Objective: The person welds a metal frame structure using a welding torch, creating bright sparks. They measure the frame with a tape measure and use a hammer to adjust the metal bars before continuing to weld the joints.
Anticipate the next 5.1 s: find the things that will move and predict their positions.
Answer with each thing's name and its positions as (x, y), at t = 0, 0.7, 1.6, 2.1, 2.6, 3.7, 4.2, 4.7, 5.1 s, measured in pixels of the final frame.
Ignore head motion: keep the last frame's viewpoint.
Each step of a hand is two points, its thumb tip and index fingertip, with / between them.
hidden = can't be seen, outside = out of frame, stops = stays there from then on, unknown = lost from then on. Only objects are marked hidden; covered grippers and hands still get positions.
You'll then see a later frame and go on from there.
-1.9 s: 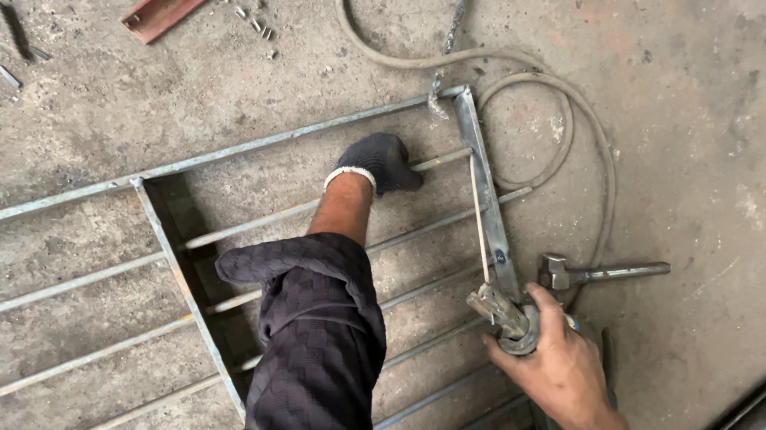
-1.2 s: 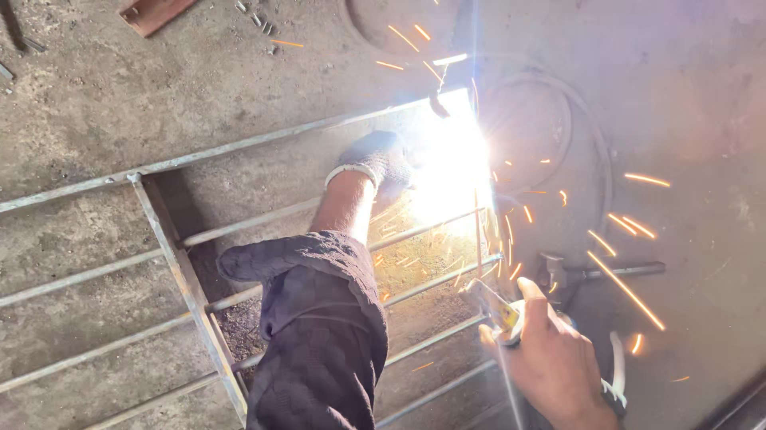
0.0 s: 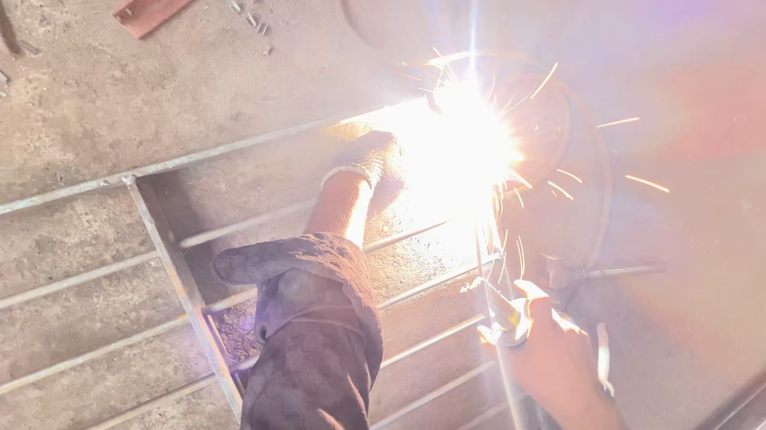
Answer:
welding electrode holder with rod: (507, 318) (498, 315) (497, 311) (499, 312) (492, 309) (492, 320) (485, 312) stops
left hand: (404, 171)/(395, 156) (399, 178)/(384, 172) (399, 182)/(379, 177) (396, 182)/(376, 179) (397, 183)/(380, 177) (397, 186)/(378, 179) (396, 183)/(378, 176) (394, 188)/(378, 178) (393, 191)/(375, 180)
right hand: (483, 334)/(522, 280) (474, 333)/(514, 275) (479, 328)/(518, 278) (478, 328)/(517, 275) (473, 326)/(510, 271) (471, 334)/(510, 284) (464, 329)/(504, 274) (461, 331)/(500, 280) (463, 335)/(502, 286)

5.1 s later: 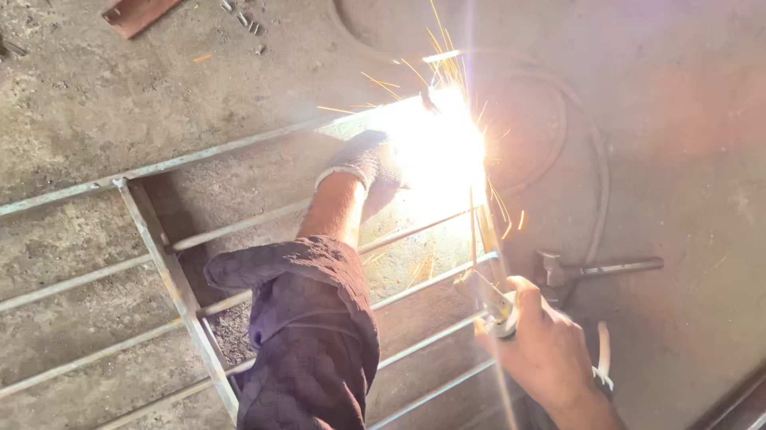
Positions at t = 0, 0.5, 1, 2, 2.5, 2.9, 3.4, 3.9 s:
welding electrode holder with rod: (499, 308) (497, 316) (527, 324) (531, 279) (510, 214) (505, 211) stops
left hand: (402, 188)/(383, 179) (395, 184)/(376, 175) (386, 165)/(365, 167) (354, 171)/(299, 129) (337, 148)/(310, 132) (333, 149)/(311, 141) (340, 149)/(313, 141) (332, 149)/(305, 131)
right hand: (480, 327)/(517, 276) (479, 330)/(516, 280) (500, 340)/(548, 289) (516, 305)/(564, 238) (495, 236)/(547, 173) (492, 236)/(540, 174) (492, 237)/(540, 176) (487, 240)/(530, 173)

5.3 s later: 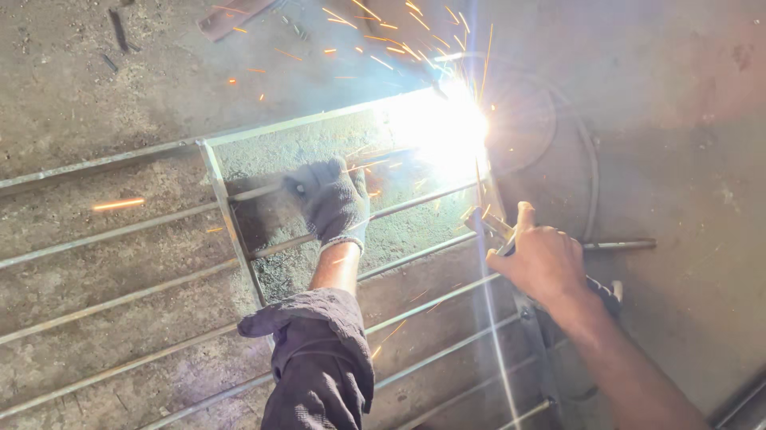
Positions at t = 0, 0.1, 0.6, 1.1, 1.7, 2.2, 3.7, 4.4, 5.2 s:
welding electrode holder with rod: (503, 236) (501, 236) (498, 243) (497, 238) (499, 236) (499, 239) (500, 236) (504, 236) (529, 247)
right hand: (491, 257)/(530, 210) (491, 257)/(529, 213) (490, 266)/(522, 211) (489, 260)/(521, 205) (492, 255)/(523, 209) (491, 258)/(524, 202) (491, 255)/(523, 204) (494, 256)/(528, 206) (519, 264)/(563, 214)

